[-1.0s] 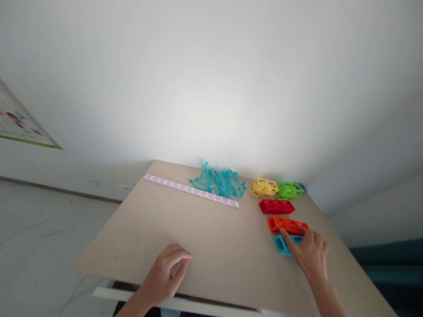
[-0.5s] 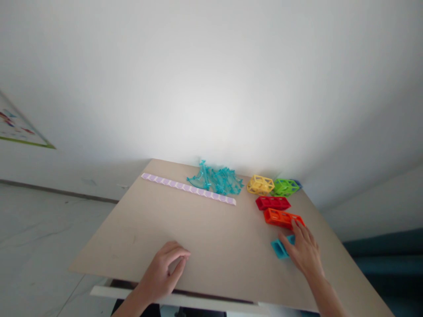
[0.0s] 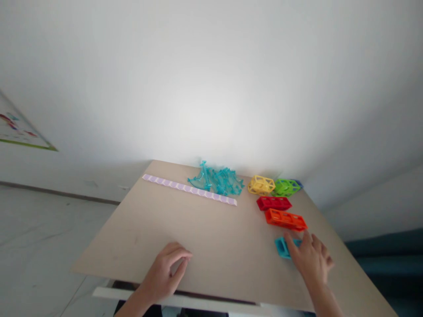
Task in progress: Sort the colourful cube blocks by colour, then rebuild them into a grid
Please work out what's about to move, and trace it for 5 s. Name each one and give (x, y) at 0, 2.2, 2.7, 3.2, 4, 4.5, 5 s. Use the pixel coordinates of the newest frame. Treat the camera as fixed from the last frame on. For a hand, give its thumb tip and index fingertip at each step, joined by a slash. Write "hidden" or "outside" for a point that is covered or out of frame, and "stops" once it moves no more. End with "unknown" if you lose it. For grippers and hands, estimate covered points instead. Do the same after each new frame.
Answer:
light blue magnetic tile block: (294, 249) (303, 247) stops
long purple and white striped strip: (189, 189) (189, 189) (188, 190) (187, 192) (187, 193) (171, 207) (144, 205)
left hand: (187, 262)/(192, 262) (188, 262)/(193, 263) (186, 261)/(191, 263) (187, 258)/(192, 263) (186, 258)/(192, 260) (172, 225)/(175, 210) (128, 233)/(146, 212)
right hand: (290, 234)/(307, 231) (220, 253)/(224, 237) (226, 209)/(228, 202) (224, 211)/(223, 206) (222, 212)/(220, 209) (188, 251)/(189, 246) (228, 195)/(235, 187)

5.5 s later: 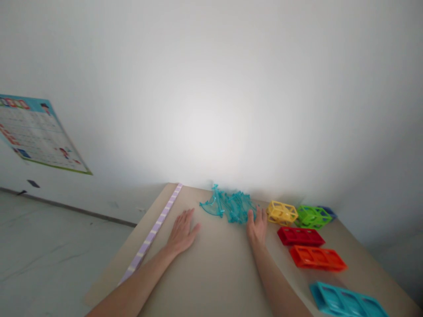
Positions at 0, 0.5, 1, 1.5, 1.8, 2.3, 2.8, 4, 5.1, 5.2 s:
pile of translucent teal track pieces: (229, 205) (229, 206) (227, 212) (218, 229) (216, 240) (214, 245) stops
left hand: (196, 223)/(193, 210) (218, 202)/(216, 193) (217, 207)/(215, 201) (208, 225)/(207, 215) (204, 234)/(203, 221) (195, 241)/(190, 223) (182, 258)/(180, 237) (180, 302)/(177, 307) (180, 233)/(178, 229) (181, 226)/(179, 222)
right hand: (251, 211)/(255, 204) (243, 206)/(245, 202) (238, 214)/(241, 207) (234, 233)/(237, 222) (231, 243)/(235, 230) (237, 256)/(241, 238) (242, 267)/(246, 249) (246, 285)/(245, 272) (257, 244)/(260, 242) (257, 237)/(259, 238)

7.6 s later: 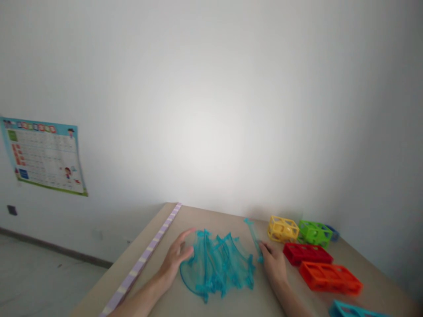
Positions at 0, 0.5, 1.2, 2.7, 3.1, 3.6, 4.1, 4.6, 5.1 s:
pile of translucent teal track pieces: (217, 264) (225, 261) (224, 245) (196, 216) stops
translucent teal track piece: (254, 240) (249, 246) (246, 235) hidden hidden hidden hidden hidden hidden
translucent teal straight track piece: hidden hidden hidden (211, 231) (210, 241) stops
translucent teal straight track piece: hidden hidden hidden hidden (226, 234) (227, 233) (224, 231) (225, 225) (218, 235)
left hand: (191, 247)/(194, 231) (213, 273)/(209, 239) (205, 230)/(208, 219) (212, 230)/(211, 224) (213, 235)/(213, 236) stops
right hand: (261, 244)/(255, 244) (252, 245)/(249, 240) (251, 239)/(250, 233) (221, 262)/(207, 255) (227, 242)/(227, 235) (235, 234)/(234, 230) (232, 235)/(233, 232) (236, 237)/(235, 236) (229, 239)/(222, 246)

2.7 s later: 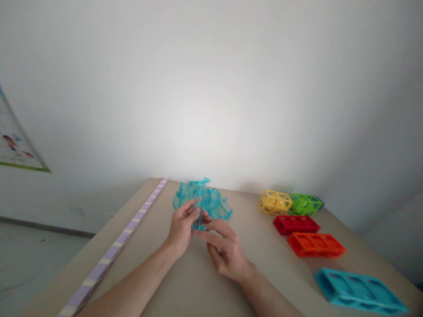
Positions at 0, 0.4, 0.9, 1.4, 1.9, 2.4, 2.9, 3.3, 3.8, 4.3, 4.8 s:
translucent teal straight track piece: (201, 210) (200, 219) (202, 216) (201, 218) (201, 218) (201, 220) (198, 217) (197, 215) (198, 212) (195, 221) (200, 223)
translucent teal straight track piece: hidden (217, 209) (218, 208) (215, 207) (217, 201) (209, 212) (218, 210) (225, 207) (221, 209) (224, 215) (214, 219)
left hand: (202, 208)/(201, 201) (203, 212)/(203, 212) (206, 211)/(203, 212) (204, 211)/(205, 211) (202, 210)/(201, 208) (204, 209)/(205, 210) (203, 206)/(200, 213) (199, 206)/(198, 215) (195, 204)/(195, 211) (201, 212)/(201, 212) (207, 211)/(205, 214)
right hand: (212, 242)/(195, 237) (218, 217)/(218, 210) (228, 210)/(226, 205) (225, 211)/(225, 207) (230, 214)/(227, 212) (221, 216)/(213, 223) (223, 215)/(223, 221) (231, 213)/(228, 216) (223, 217)/(222, 210) (217, 228)/(215, 211) (207, 228)/(206, 218)

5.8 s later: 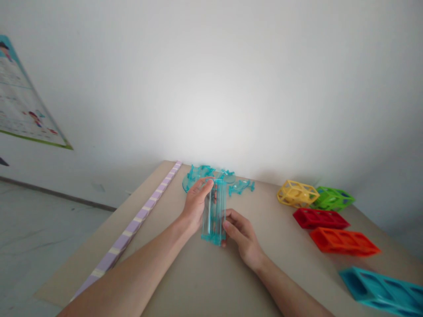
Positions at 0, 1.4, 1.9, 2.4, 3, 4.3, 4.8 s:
translucent teal straight track piece: (211, 212) (227, 208) (231, 208) (234, 197) (261, 208) (265, 203) (268, 203)
translucent teal straight track piece: (219, 212) (234, 209) (238, 209) (241, 199) (262, 204) (267, 200) (269, 199)
left hand: (214, 180)/(213, 181) (223, 207)/(227, 192) (226, 208)/(232, 196) (233, 201)/(232, 192) (225, 203)/(229, 199) (221, 199)/(225, 202) (215, 208)/(217, 196)
right hand: (225, 221)/(218, 224) (230, 218)/(230, 229) (234, 218)/(235, 230) (230, 217)/(239, 194) (273, 212)/(265, 194) (250, 207)/(248, 192) (235, 209)/(228, 198)

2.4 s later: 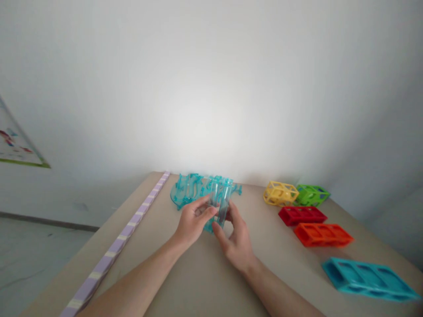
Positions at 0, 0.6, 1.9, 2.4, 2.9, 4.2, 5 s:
translucent teal straight track piece: (217, 203) (248, 210) (250, 206) (252, 205) stops
translucent teal straight track piece: (224, 203) (249, 207) (252, 202) stops
translucent teal straight track piece: hidden (210, 212) (210, 212) (209, 207) (209, 205) (205, 201) (204, 196)
left hand: (217, 207)/(217, 198) (211, 209)/(215, 205) (207, 206)/(212, 208) (204, 215)/(205, 203) (204, 214)/(209, 202) (203, 210)/(203, 200) (200, 207)/(201, 199)
right hand: (216, 223)/(223, 199) (259, 213)/(251, 196) (238, 210)/(235, 196) (222, 214)/(215, 204) (236, 206)/(233, 195) (237, 198)/(235, 189) (238, 190)/(241, 181)

